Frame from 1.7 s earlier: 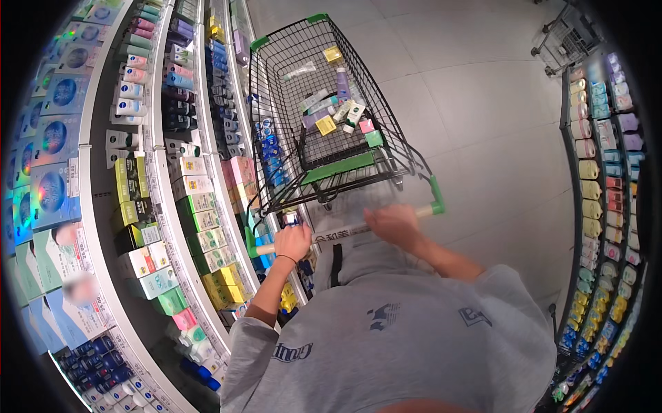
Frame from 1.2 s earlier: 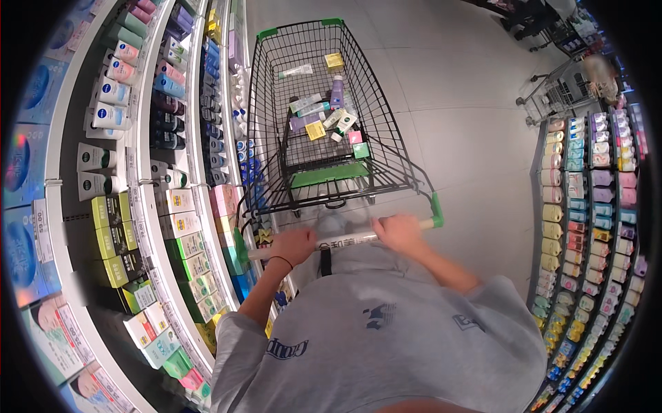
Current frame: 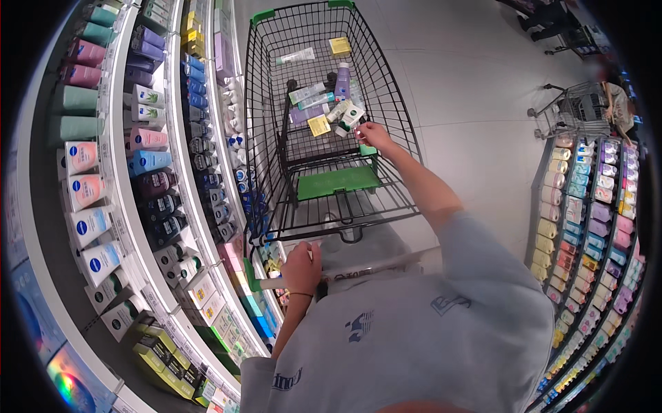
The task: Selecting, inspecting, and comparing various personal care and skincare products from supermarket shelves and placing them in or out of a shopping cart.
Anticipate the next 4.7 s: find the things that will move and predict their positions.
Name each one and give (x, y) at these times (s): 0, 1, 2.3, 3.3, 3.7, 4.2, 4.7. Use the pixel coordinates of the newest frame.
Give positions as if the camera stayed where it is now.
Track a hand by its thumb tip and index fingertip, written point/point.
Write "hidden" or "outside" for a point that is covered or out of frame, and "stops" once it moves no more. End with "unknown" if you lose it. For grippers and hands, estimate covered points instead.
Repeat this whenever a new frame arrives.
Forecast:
black wire shopping cart with green trim: (326, 134) (334, 138) (330, 138) (324, 142) (324, 142) (324, 142) (330, 103)
pale yellow-green tube with round dark green logo: (338, 110) (338, 110) (343, 117) (368, 162) (362, 161) (399, 166) (406, 173)
white and light green tube: hidden (356, 90) (358, 94) (308, 197) (311, 209) (293, 194) (274, 200)
left hand: (315, 245)/(310, 253) (306, 272)/(310, 268) (305, 273)/(308, 269) (295, 213)/(295, 200) (313, 216)/(311, 200) (299, 202)/(292, 191) (284, 202)/(272, 206)
right hand: (357, 128)/(356, 133) (324, 112)/(337, 104) (341, 114)/(351, 105) (363, 213)/(352, 207) (366, 227)/(355, 224) (395, 203)/(388, 189) (415, 191)/(418, 166)

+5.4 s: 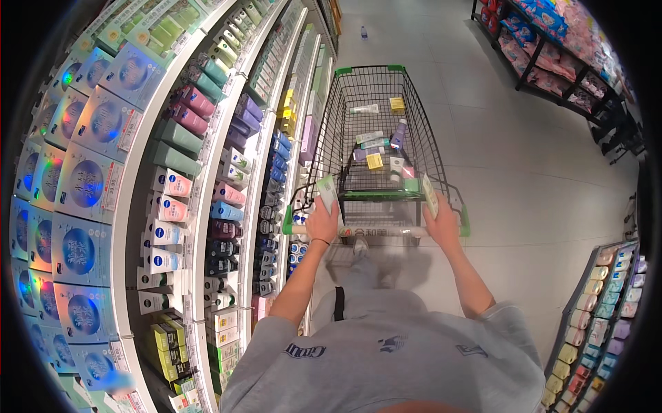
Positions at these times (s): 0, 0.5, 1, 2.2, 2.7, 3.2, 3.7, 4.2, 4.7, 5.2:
black wire shopping cart with green trim: (378, 160) (360, 107) (363, 74) (342, 51) (344, 55) (361, 64) (347, 57) (337, 47) (337, 25) outside
pale yellow-green tube with round dark green logo: (430, 196) (418, 124) (409, 85) (227, 48) (224, 63) stops
white and light green tube: (330, 198) (335, 135) (337, 101) hidden hidden hidden hidden (367, 72) (348, 72) (334, 74)
left hand: (335, 203)/(321, 200) (340, 142)/(328, 138) (340, 107)/(330, 105) (366, 94)/(362, 90) (378, 98)/(376, 94) (396, 109)/(393, 107) (371, 107)/(368, 106) (362, 83)/(360, 83) (351, 76)/(345, 79) (337, 72)/(333, 75)
right hand: (425, 207)/(435, 191) (420, 134)/(423, 131) (413, 94)/(417, 93) (231, 61)/(232, 49) (229, 74)/(230, 62) (228, 77)/(232, 65) (229, 76)/(234, 64) (252, 63)/(251, 50) (369, 50)/(369, 51) (357, 71)/(356, 68)

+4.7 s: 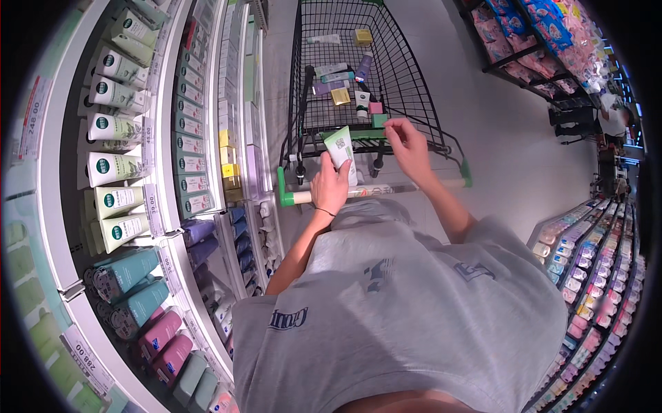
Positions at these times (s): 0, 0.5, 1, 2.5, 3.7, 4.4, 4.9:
black wire shopping cart with green trim: (354, 98) (435, 53) (435, 53) outside outside outside outside
white and light green tube: (341, 153) (319, 147) (307, 121) outside outside outside outside
left hand: (348, 162)/(333, 158) (321, 150)/(311, 146) (312, 128)/(298, 122) (323, 66)/(314, 63) (336, 41)/(327, 36) (337, 40)/(330, 34) (341, 23)/(339, 21)
right hand: (388, 129)/(386, 126) (364, 167)/(357, 150) (325, 147)/(318, 115) outside (163, 5)/outside outside (389, 32)/(390, 33)

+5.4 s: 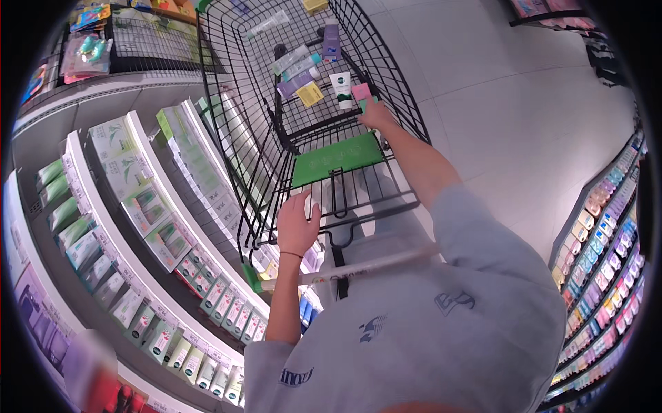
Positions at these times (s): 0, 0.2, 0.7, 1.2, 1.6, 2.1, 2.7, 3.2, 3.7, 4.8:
black wire shopping cart with green trim: (316, 119) (320, 112) (316, 102) (316, 101) (314, 100) (304, 100) (290, 129) stops
white and light green tube: (290, 60) (290, 60) (290, 60) (290, 60) (290, 60) (289, 63) (278, 95) (257, 274) (246, 337) (151, 321)
white and teal tube: (299, 68) (299, 68) (299, 68) (299, 68) (299, 68) (297, 72) (294, 87) (280, 263) (253, 336) (163, 295)
left hand: (316, 205)/(309, 191) (317, 215)/(313, 200) (319, 230)/(318, 215) (318, 232)/(318, 215) (321, 234)/(321, 216) (321, 235)/(321, 218) (323, 211)/(313, 200) (289, 253)/(273, 225) (260, 316)/(252, 303) (142, 316)/(139, 304)
right hand: (359, 120)/(367, 96) (358, 115)/(367, 90) (358, 115)/(359, 94) (351, 111)/(352, 90) (314, 65)/(293, 57) (316, 69)/(297, 56) (317, 108)/(286, 107) (329, 264)/(290, 261) (287, 327)/(274, 318) (183, 283)/(174, 257)

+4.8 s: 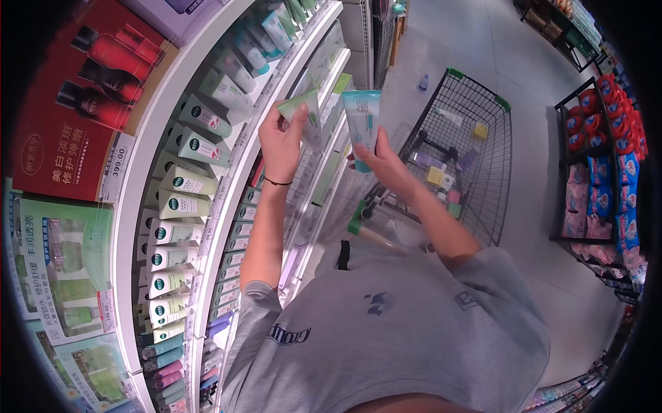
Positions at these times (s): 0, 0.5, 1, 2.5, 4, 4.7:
black wire shopping cart with green trim: (447, 170) (447, 170) (447, 170) (447, 170) (446, 188) (437, 209)
white and light green tube: (304, 118) (256, 56) (247, 68) (253, 74) stops
white and teal tube: (362, 126) (302, 47) (272, 34) (271, 48) stops
left hand: (302, 105)/(300, 102) (250, 46)/(237, 47) (242, 56)/(231, 58) (248, 60)/(237, 60) (397, 229)/(389, 226) (400, 249)/(396, 249)
right hand: (356, 145)/(359, 131) (300, 71)/(316, 52) (265, 54)/(280, 35) (271, 67)/(285, 42) (446, 268)/(446, 275) (461, 268)/(455, 268)

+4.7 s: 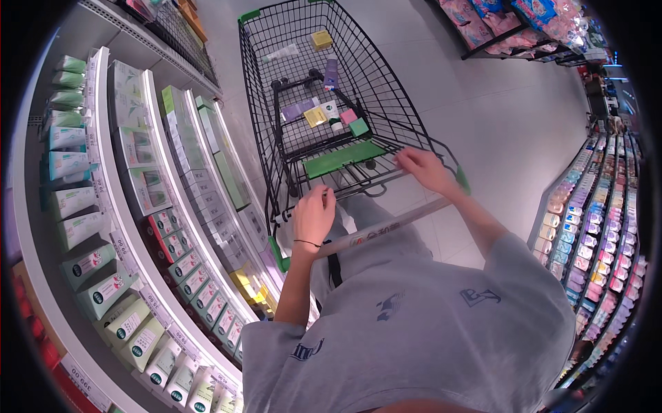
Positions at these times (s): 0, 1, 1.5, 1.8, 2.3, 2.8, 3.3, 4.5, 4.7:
black wire shopping cart with green trim: (331, 124) (328, 133) (328, 133) (328, 133) (328, 133) (328, 133) (343, 139) (365, 232) (364, 250)
purple tube with white cap: (299, 109) (299, 109) (304, 107) (298, 100) (312, 115) (336, 207) (348, 243) (378, 366) (371, 387)
purple tube with white cap: (331, 72) (328, 79) (327, 75) (327, 85) (351, 103) (408, 174) (406, 191) (420, 307) (416, 321)
left hand: (329, 192)/(326, 194) (291, 132)/(290, 126) (291, 135)/(291, 120) (294, 128)/(289, 125) (306, 137)/(303, 137) (331, 190)/(325, 188) (327, 207)/(322, 208) (362, 323)/(359, 317) (353, 344)/(350, 339)
right hand: (401, 157)/(397, 161) (329, 91)/(335, 84) (320, 89)/(334, 70) (327, 87)/(328, 89) (359, 103)/(337, 110) (415, 161)/(393, 161) (412, 177)/(394, 174) (426, 297)/(420, 279) (421, 310)/(415, 293)

